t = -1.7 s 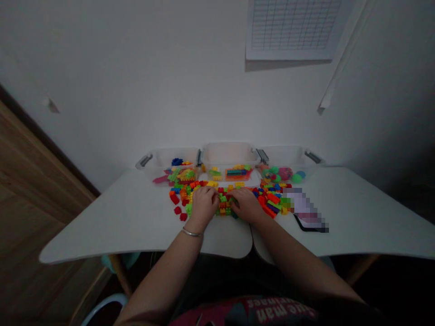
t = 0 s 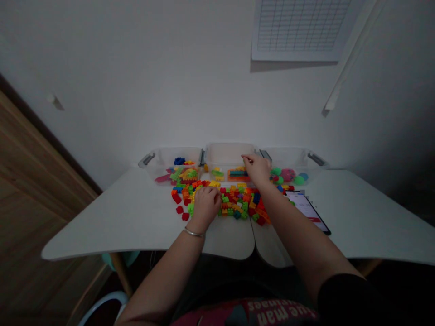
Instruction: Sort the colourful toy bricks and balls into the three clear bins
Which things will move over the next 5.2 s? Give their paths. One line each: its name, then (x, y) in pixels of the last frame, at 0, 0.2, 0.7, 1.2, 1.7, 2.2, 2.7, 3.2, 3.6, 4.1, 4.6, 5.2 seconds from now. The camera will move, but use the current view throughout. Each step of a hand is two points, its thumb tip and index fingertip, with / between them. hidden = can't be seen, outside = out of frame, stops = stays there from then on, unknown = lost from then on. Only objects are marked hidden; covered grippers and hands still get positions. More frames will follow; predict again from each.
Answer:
dark blue brick: hidden hidden hidden hidden hidden hidden hidden hidden (245, 205) (250, 195) (258, 186) (248, 154)
left hand: (218, 196)/(220, 197) (217, 197)/(220, 196) (218, 196)/(220, 197) (218, 196)/(220, 197) (218, 196)/(220, 197) (218, 195)/(220, 197) (218, 195)/(220, 195) (239, 230)/(239, 208) (236, 219)/(238, 206) (233, 206)/(234, 199) (224, 197)/(226, 192) (224, 199)/(226, 195)
right hand: (246, 157)/(243, 157) (244, 159)/(243, 163) (246, 166)/(244, 160) (273, 200)/(277, 191) (266, 201)/(270, 193) (265, 192)/(264, 190) (235, 192)/(233, 186) (243, 203)/(242, 190) (243, 210)/(240, 197) (247, 201)/(244, 190) (254, 188)/(256, 181) (243, 156)/(243, 152)

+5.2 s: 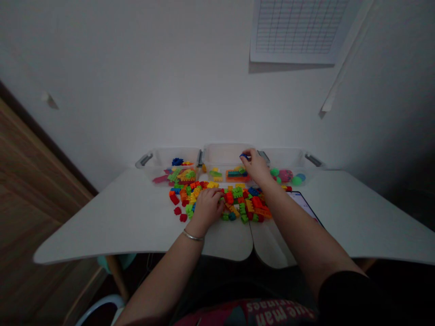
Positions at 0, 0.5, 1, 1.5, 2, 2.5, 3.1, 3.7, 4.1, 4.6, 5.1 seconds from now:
dark blue brick: (246, 156) (241, 167) (240, 170) (240, 170) (240, 170) (240, 170) (240, 170) hidden hidden hidden hidden
long lime green brick: (239, 192) (239, 192) (239, 192) (239, 192) (238, 194) (241, 189) (253, 163) (245, 169) stops
right hand: (241, 157)/(241, 154) (237, 161)/(237, 163) (244, 164)/(239, 162) (238, 197)/(236, 192) (238, 198)/(235, 193) (242, 192)/(238, 186) (256, 166)/(252, 161) (245, 164)/(242, 165) (245, 164)/(242, 165) (245, 168)/(242, 161) (228, 199)/(227, 192)

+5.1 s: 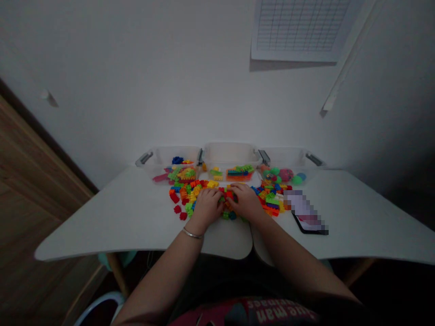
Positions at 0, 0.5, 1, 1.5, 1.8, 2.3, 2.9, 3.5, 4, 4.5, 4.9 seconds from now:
red-orange brick: (230, 195) (231, 195) (231, 193) (244, 175) (248, 156) (232, 169) stops
thin green brick: hidden hidden hidden hidden hidden hidden hidden (234, 193) (235, 192) (238, 191) (250, 168)
right hand: (229, 197)/(227, 190) (229, 199)/(230, 191) (229, 197)/(229, 187) (240, 177)/(239, 169) (243, 156)/(243, 153) (232, 158)/(235, 164) (240, 155)/(233, 157) (236, 193)/(233, 190) (233, 194)/(234, 189) (238, 193)/(234, 190) (251, 171)/(244, 168)

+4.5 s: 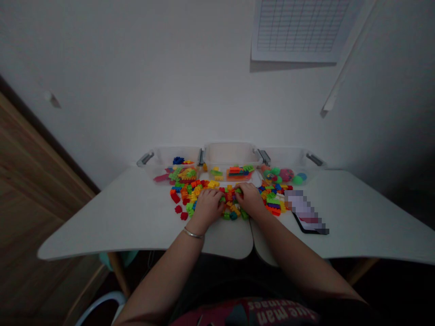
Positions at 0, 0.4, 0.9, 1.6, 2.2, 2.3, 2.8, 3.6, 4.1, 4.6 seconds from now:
red-orange brick: (235, 169) (235, 169) (235, 169) (235, 169) (235, 169) (235, 169) (235, 169) (235, 169) (227, 170) (219, 174)
thin green brick: (239, 191) (251, 168) (244, 167) (245, 168) (245, 168) (245, 168) (245, 168) (245, 168) hidden hidden
long red-orange brick: hidden (258, 202) (258, 202) (258, 202) (258, 199) (258, 198) (259, 199) (258, 165) (237, 168) (241, 169)
right hand: (238, 193)/(235, 190) (251, 172)/(244, 169) (241, 162)/(237, 161) (241, 166)/(238, 162) (253, 190)/(251, 187) (254, 195)/(254, 190) (256, 200)/(257, 196) (255, 167)/(251, 162) (239, 162)/(239, 166) (239, 161)/(238, 163)

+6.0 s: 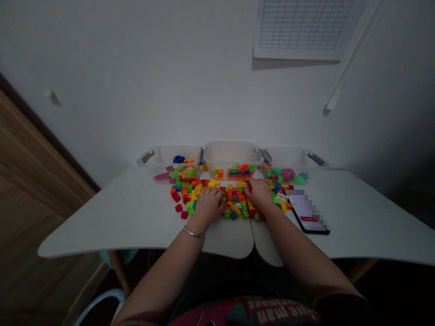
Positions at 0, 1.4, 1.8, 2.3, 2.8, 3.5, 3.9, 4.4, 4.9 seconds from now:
long red-orange brick: (243, 168) (243, 168) (243, 168) (233, 170) stops
long yellow brick: (242, 185) (246, 169) (248, 156) (241, 166) (243, 167) stops
yellow brick: (230, 187) (230, 187) (230, 187) (230, 187) (230, 187) (231, 187) (232, 186) (237, 172) (239, 165)
right hand: (245, 187)/(244, 182) (246, 173)/(247, 167) (250, 156)/(246, 152) (234, 165)/(238, 163) (235, 173)/(230, 167) (231, 190)/(230, 182) (230, 191)/(230, 188) (237, 175)/(234, 169) (243, 162)/(235, 160)

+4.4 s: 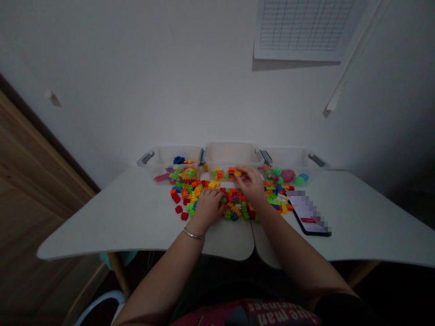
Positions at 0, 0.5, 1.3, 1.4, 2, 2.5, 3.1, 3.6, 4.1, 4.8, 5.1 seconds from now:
orange brick: hidden hidden hidden hidden (244, 197) (244, 197) (242, 195) (231, 194) stops
left hand: (223, 204)/(226, 197) (223, 203)/(225, 198) (222, 203)/(225, 198) (222, 203)/(225, 198) (223, 203)/(225, 197) (223, 203)/(226, 198) (224, 203)/(226, 197) (226, 200)/(227, 193) (229, 202)/(231, 192) (223, 198)/(230, 187) (226, 199)/(233, 192)
right hand: (238, 176)/(234, 170) (243, 163)/(236, 161) (240, 165)/(235, 164) (242, 167)/(237, 167) (241, 197)/(245, 197) (240, 197)/(246, 195) (241, 195)/(244, 197) (234, 199)/(234, 200) (232, 199)/(232, 201) (237, 196)/(233, 192) (232, 192)/(231, 191)

